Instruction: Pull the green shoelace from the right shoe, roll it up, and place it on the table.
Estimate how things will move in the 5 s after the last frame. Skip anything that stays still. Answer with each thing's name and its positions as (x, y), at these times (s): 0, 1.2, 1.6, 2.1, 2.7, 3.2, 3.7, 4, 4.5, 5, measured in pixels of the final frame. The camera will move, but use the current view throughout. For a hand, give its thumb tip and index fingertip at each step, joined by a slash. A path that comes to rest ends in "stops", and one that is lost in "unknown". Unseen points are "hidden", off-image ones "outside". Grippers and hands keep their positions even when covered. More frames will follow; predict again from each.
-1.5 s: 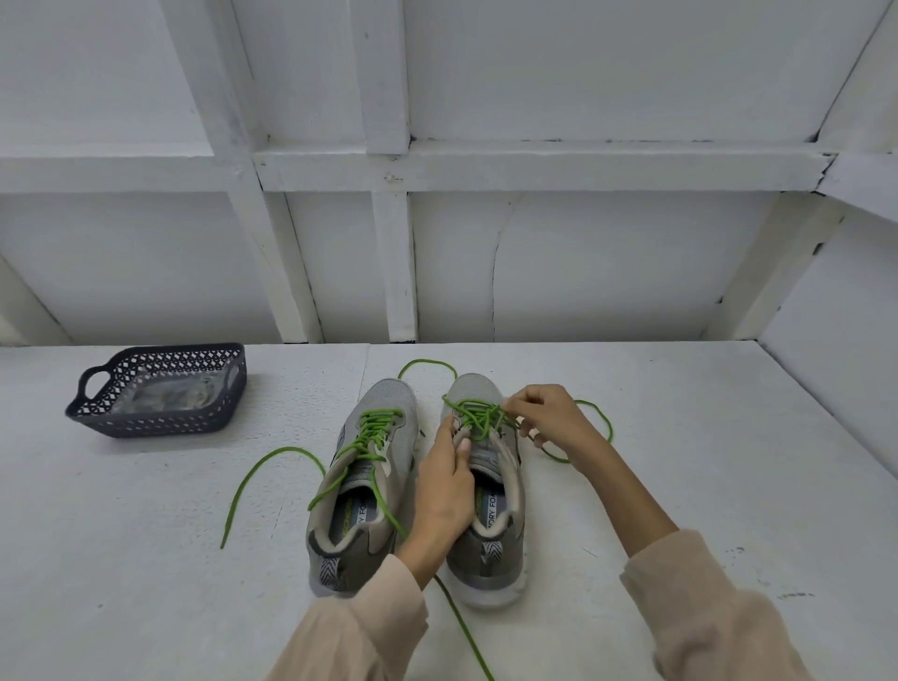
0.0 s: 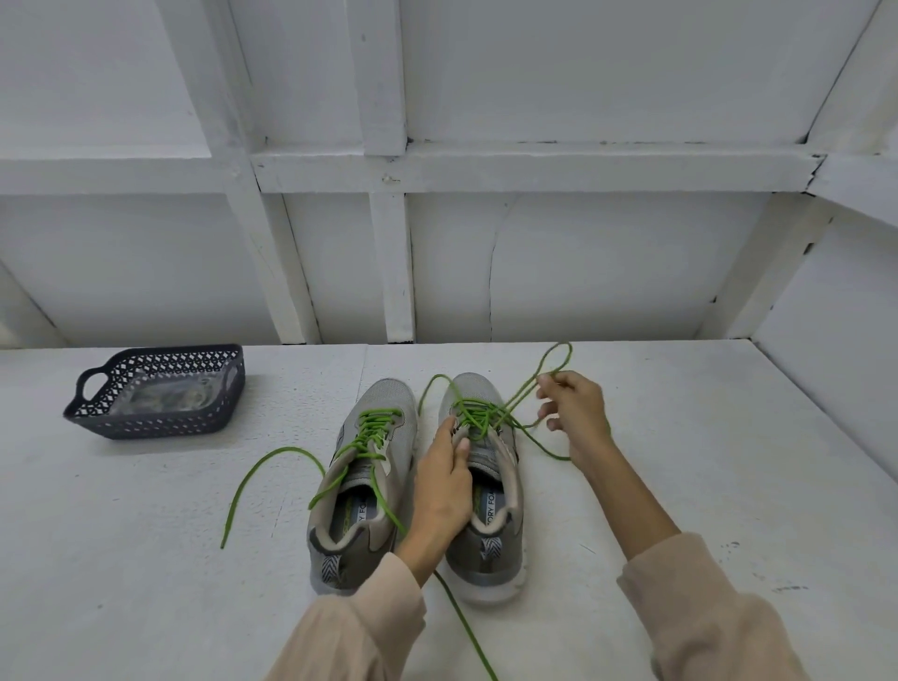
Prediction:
green shoelace: (505, 410) (490, 415) (509, 416) (489, 412) (492, 413) (491, 413) (480, 413) (480, 413) (481, 413) (474, 411)
left hand: (463, 438)/(454, 409) (464, 440)/(455, 412) (461, 439)/(456, 410) (469, 419)/(458, 428) (459, 400)/(449, 403) (467, 405)/(447, 429) (448, 387)/(437, 408) (446, 385)/(438, 405) (466, 406)/(455, 425) (442, 377)/(440, 401)
right hand: (537, 381)/(532, 386) (495, 420)/(502, 433) (542, 382)/(537, 394) (478, 427)/(501, 445) (475, 451)/(496, 444) stops

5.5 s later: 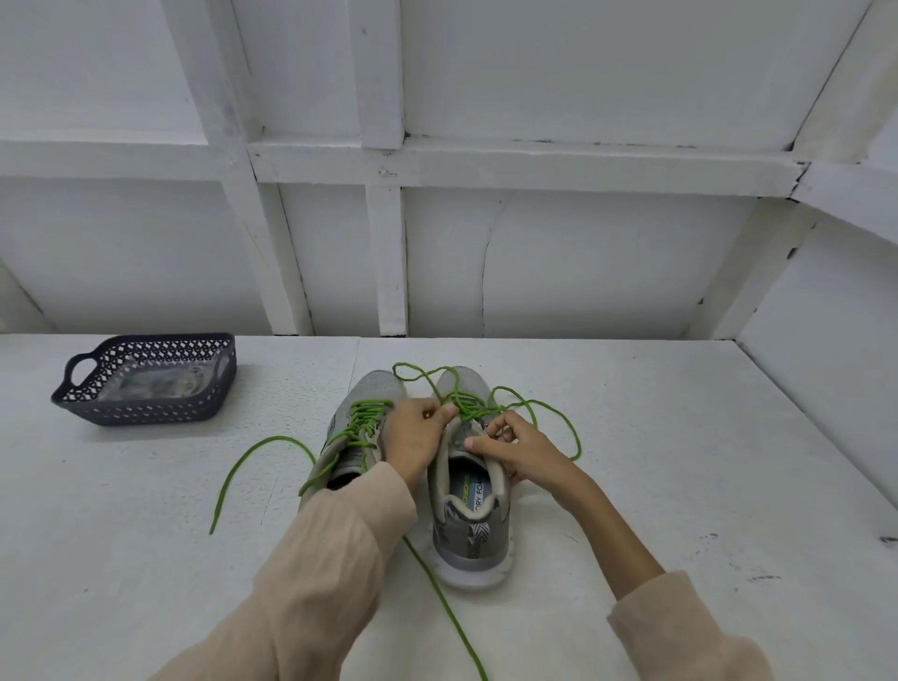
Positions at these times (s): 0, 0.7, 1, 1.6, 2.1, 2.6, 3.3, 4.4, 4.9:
left hand: (453, 400)/(448, 423) (432, 379)/(440, 386) (440, 389)/(448, 398) (435, 379)/(412, 381) (458, 434)/(457, 431) (454, 429)/(461, 428) (451, 428)/(453, 430) (449, 427)/(451, 421) (449, 428)/(450, 418)
right hand: (465, 439)/(485, 438) (464, 440)/(485, 438) (464, 440)/(486, 438) (476, 412)/(487, 434) (478, 416)/(477, 420) (475, 409)/(484, 418) (492, 417)/(485, 417) (501, 388)/(504, 395) (479, 401)/(494, 417)

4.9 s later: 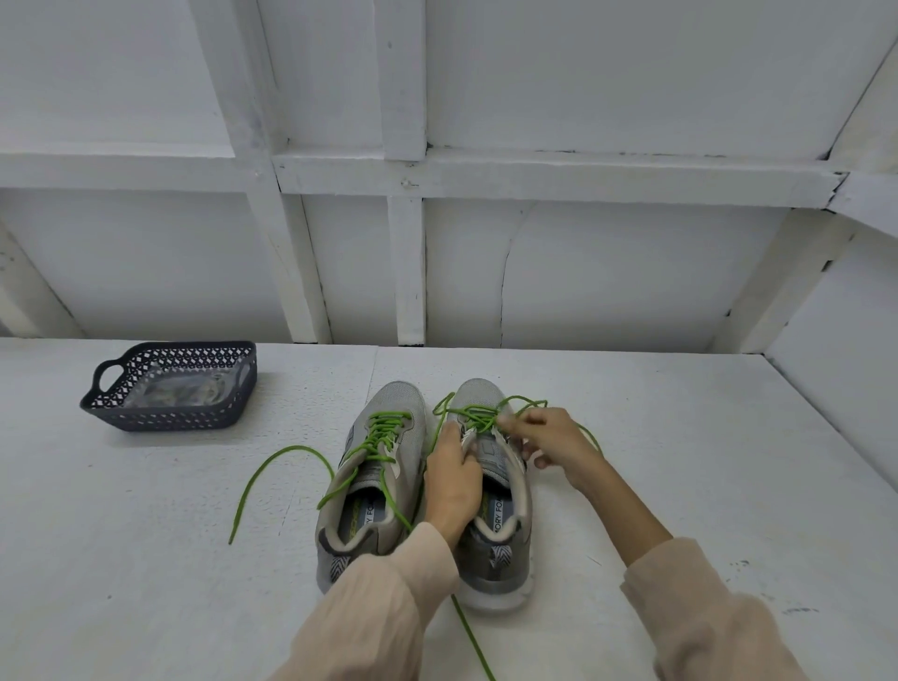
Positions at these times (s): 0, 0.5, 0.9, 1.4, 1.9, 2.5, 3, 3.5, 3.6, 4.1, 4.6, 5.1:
green shoelace: (483, 416) (490, 418) (498, 418) (487, 417) (506, 419) (502, 411) (501, 412) (497, 414) (496, 413) (494, 414) stops
left hand: (468, 443)/(469, 432) (468, 443)/(469, 438) (467, 447)/(471, 437) (468, 446)/(471, 437) (467, 447)/(469, 446) (484, 416)/(482, 437) (462, 401)/(454, 399) (462, 409)/(453, 417) (457, 400)/(449, 407) (468, 406)/(456, 419) (449, 391)/(447, 402) (470, 414)/(458, 430)
right hand: (499, 416)/(513, 432) (522, 397)/(526, 412) (536, 388)/(533, 404) (498, 410)/(510, 430) (528, 396)/(530, 407) (506, 407)/(519, 445) (485, 424)/(513, 445) stops

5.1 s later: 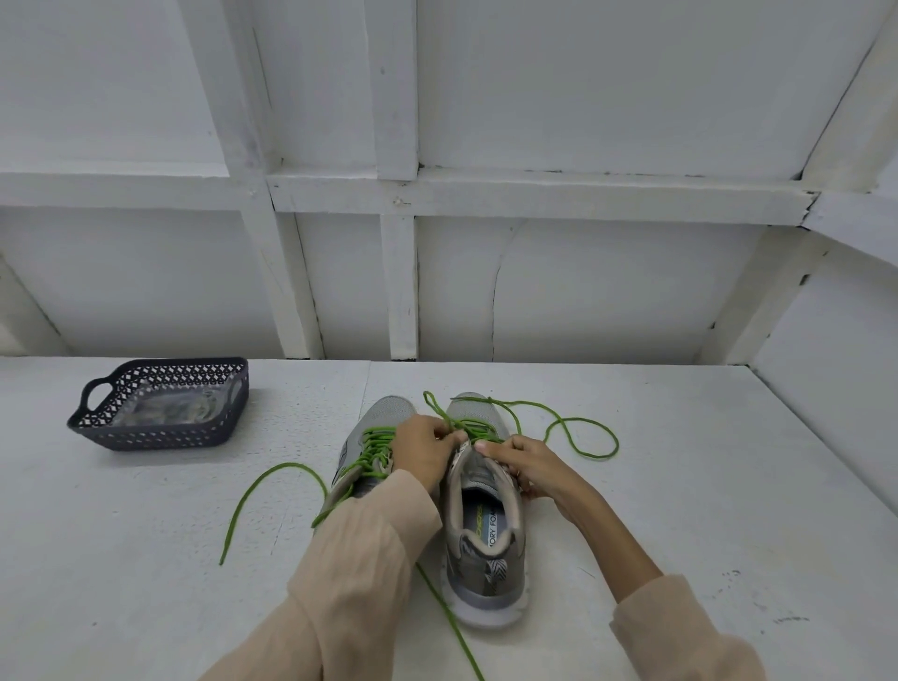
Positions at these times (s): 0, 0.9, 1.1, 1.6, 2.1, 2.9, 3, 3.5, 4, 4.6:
left hand: (463, 428)/(451, 444) (466, 426)/(464, 418) (447, 408)/(446, 398) (463, 431)/(453, 420) (441, 401)/(440, 406) (426, 393)/(414, 383) (444, 414)/(418, 401) (464, 459)/(459, 437) (459, 456)/(457, 427) (459, 456)/(452, 426)
right hand: (474, 440)/(506, 457) (474, 440)/(508, 457) (476, 439)/(508, 457) (476, 439)/(507, 456) (476, 439)/(506, 456) (503, 442)/(504, 456) (498, 445)/(502, 453) (499, 439)/(490, 422) (492, 432)/(493, 435) (488, 442)/(489, 440)

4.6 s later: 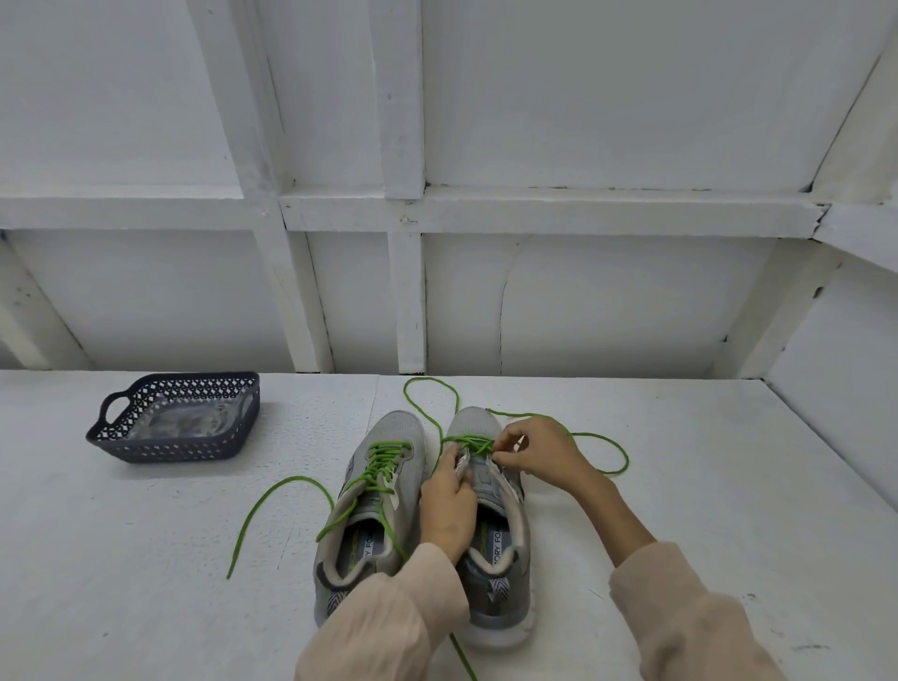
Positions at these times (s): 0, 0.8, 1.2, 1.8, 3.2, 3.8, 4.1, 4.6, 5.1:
green shoelace: (480, 444) (482, 438) (482, 440) (481, 443) (479, 443) (500, 441) (499, 441) (499, 439) (512, 437)
right hand: (494, 458)/(495, 456) (506, 432)/(502, 432) (510, 448)/(510, 448) (492, 452)/(499, 451) (490, 437)/(510, 453) (526, 411)/(527, 426) (524, 417)/(526, 428) (494, 436)/(508, 455) (535, 417)/(535, 433)

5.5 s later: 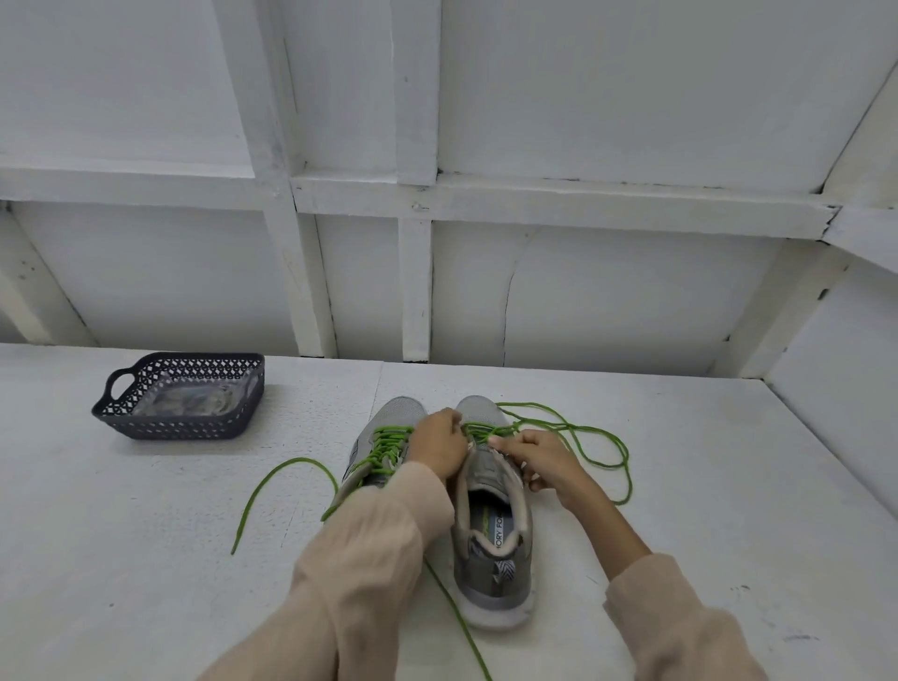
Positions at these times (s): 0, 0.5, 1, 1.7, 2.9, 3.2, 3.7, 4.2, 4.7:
left hand: (455, 427)/(459, 416) (455, 409)/(459, 399) (458, 408)/(452, 409) (451, 405)/(444, 412) (458, 426)/(453, 427) (464, 424)/(451, 429) (453, 399)/(450, 400) (470, 424)/(444, 454) (464, 422)/(452, 425)
right hand: (487, 437)/(516, 452) (484, 439)/(516, 452) (480, 442)/(512, 453) (478, 442)/(509, 454) (479, 442)/(514, 454) (479, 441)/(513, 455) (478, 444)/(511, 456) (478, 445)/(488, 445) (476, 443)/(481, 435)

